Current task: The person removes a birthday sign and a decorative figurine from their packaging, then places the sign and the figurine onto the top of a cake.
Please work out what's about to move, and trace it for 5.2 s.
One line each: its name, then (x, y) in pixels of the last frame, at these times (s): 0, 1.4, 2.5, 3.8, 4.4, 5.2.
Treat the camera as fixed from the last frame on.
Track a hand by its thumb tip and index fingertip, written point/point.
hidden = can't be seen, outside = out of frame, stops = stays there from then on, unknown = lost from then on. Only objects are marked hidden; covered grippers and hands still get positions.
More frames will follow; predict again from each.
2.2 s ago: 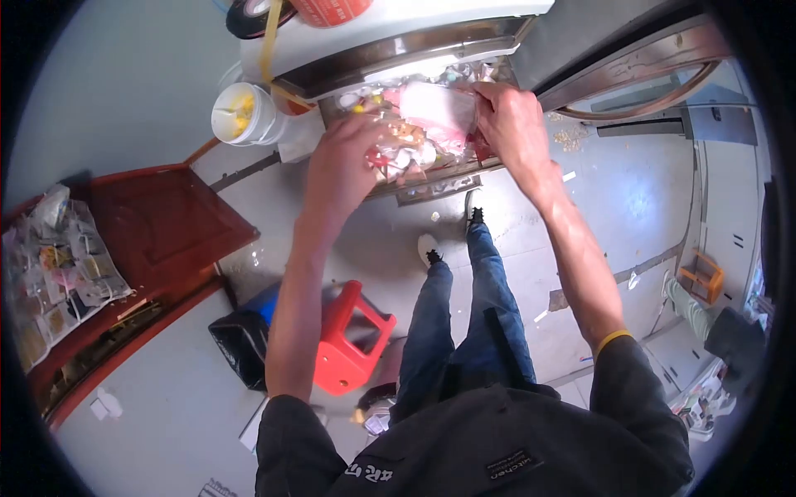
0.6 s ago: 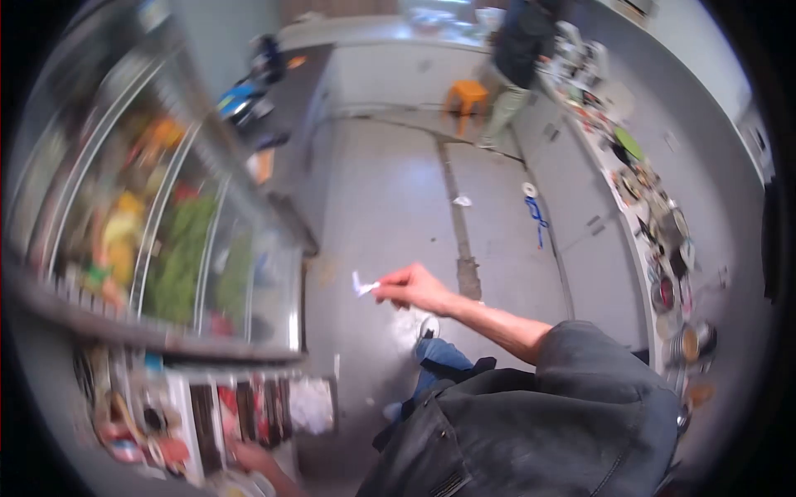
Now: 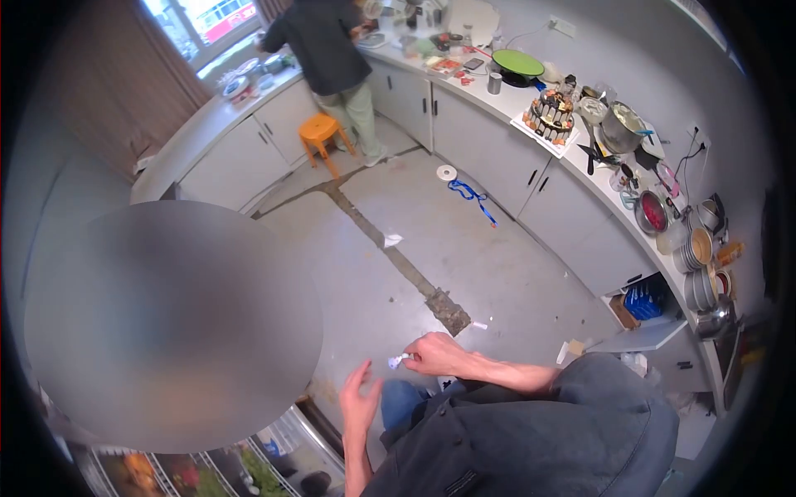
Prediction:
small polka-dot party hat cake topper: (397, 362) (377, 84) (378, 75) (391, 59) (386, 59) hidden
wooden toothpick: hidden hidden hidden hidden (443, 48) (434, 10)
white paper tissue: hidden (460, 63) (460, 63) (460, 63) (455, 52) (428, 19)
left hand: (376, 377)/(366, 362) (380, 83)/(377, 86) (382, 74)/(380, 77) (393, 59)/(397, 61) (387, 58)/(391, 61) (416, 16)/(415, 14)
right hand: (408, 360)/(415, 358) (450, 59)/(450, 61) (472, 73)/(475, 76) (441, 43)/(441, 47) (441, 51)/(442, 52) (427, 12)/(426, 14)

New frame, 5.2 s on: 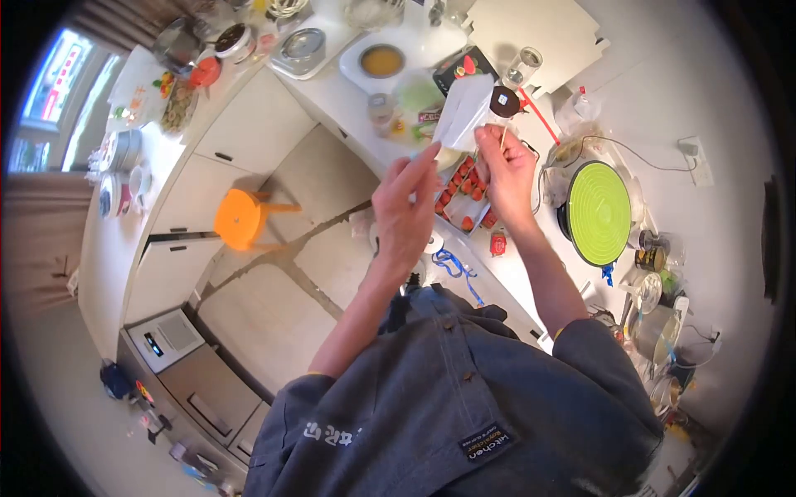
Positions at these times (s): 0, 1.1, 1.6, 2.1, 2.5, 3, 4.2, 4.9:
small polka-dot party hat cake topper: hidden (249, 330) (176, 378) (184, 383) (193, 391) (204, 401) (199, 399) (208, 378)
wooden toothpick: (504, 135) (305, 289) (212, 365) (211, 393) (224, 401) (207, 424) (215, 401) (230, 387)
white paper tissue: (463, 112) (259, 251) (191, 324) (233, 369) (237, 373) (228, 364) (223, 368) (251, 361)
left hand: (434, 171)/(432, 146) (275, 329)/(262, 316) (196, 388)/(185, 378) (195, 393)/(199, 385) (201, 408)/(210, 406) (206, 405)/(208, 396) (205, 407)/(209, 402) (214, 386)/(220, 379)
right hand: (479, 134)/(471, 138) (282, 296)/(281, 289) (204, 369)/(202, 358) (204, 395)/(209, 387) (216, 400)/(224, 397) (213, 431)/(205, 420) (220, 408)/(225, 405) (228, 391)/(240, 389)

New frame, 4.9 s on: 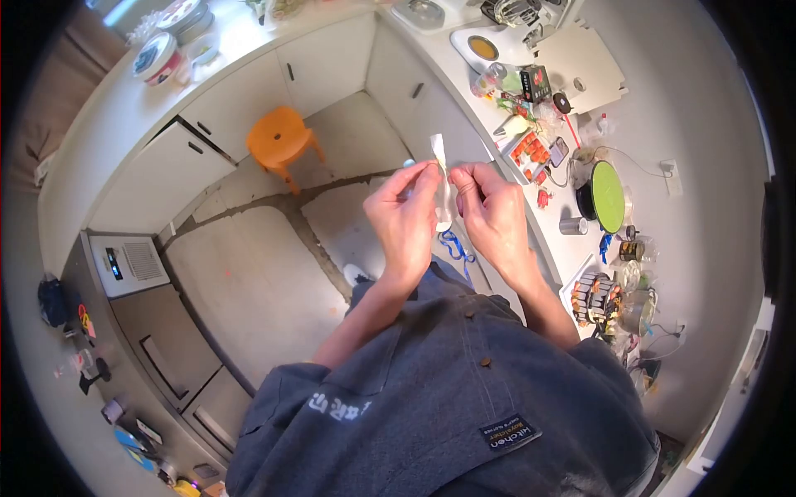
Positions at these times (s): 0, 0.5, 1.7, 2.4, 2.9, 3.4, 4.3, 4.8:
small polka-dot party hat cake topper: (408, 165) (475, 114) hidden (530, 54) (492, 72) (491, 101) (524, 105) (537, 204)
wooden toothpick: (448, 178) (496, 123) (567, 118) (553, 91) (510, 96) (501, 120) (520, 134) (566, 261)
white paper tissue: (440, 176) (494, 114) hidden hidden hidden hidden hidden hidden
left hand: (431, 168)/(434, 166) (490, 120)/(488, 120) (536, 81)/(532, 79) (533, 55)/(519, 36) (489, 67)/(474, 46) (497, 106)/(460, 59) (522, 140)/(510, 107) (537, 218)/(540, 211)
right hand: (456, 175)/(458, 183) (504, 125)/(493, 133) (569, 122)/(563, 124) (560, 100)/(552, 92) (526, 116)/(522, 107) (515, 136)/(511, 125) (521, 132)/(510, 121) (535, 228)/(529, 219)

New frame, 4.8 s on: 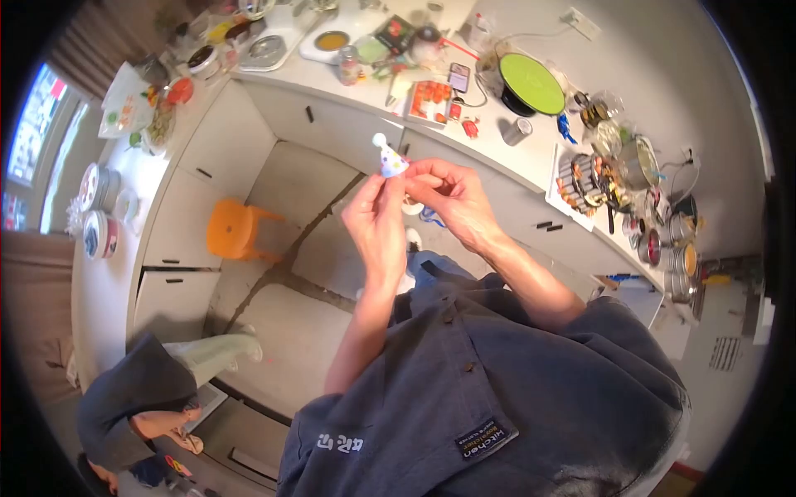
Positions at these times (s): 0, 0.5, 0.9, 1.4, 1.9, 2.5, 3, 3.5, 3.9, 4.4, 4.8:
small polka-dot party hat cake topper: (392, 162) (570, 207) (614, 214) (635, 180) (619, 161) (616, 161) (619, 160) (620, 157) (618, 156) (615, 159) (611, 161)
wooden toothpick: (475, 187) (557, 227) hidden hidden hidden hidden hidden (617, 163) (615, 162) hidden hidden
left hand: (396, 176)/(400, 166) (562, 215)/(563, 212) (610, 220)/(608, 221) (606, 201)/(600, 193) (565, 224)/(559, 220) (566, 223)/(561, 220) (566, 227)/(561, 222) (565, 226)/(560, 224) (562, 227)/(557, 225) stops
right hand: (408, 184)/(400, 178) (582, 206)/(577, 190) (622, 211)/(617, 202) (639, 178)/(638, 171) (623, 159)/(622, 152) (620, 159)/(619, 152) (623, 159)/(622, 151) (623, 156)/(622, 148) (621, 155)/(619, 147) (618, 158)/(616, 150) (614, 160)/(612, 153)

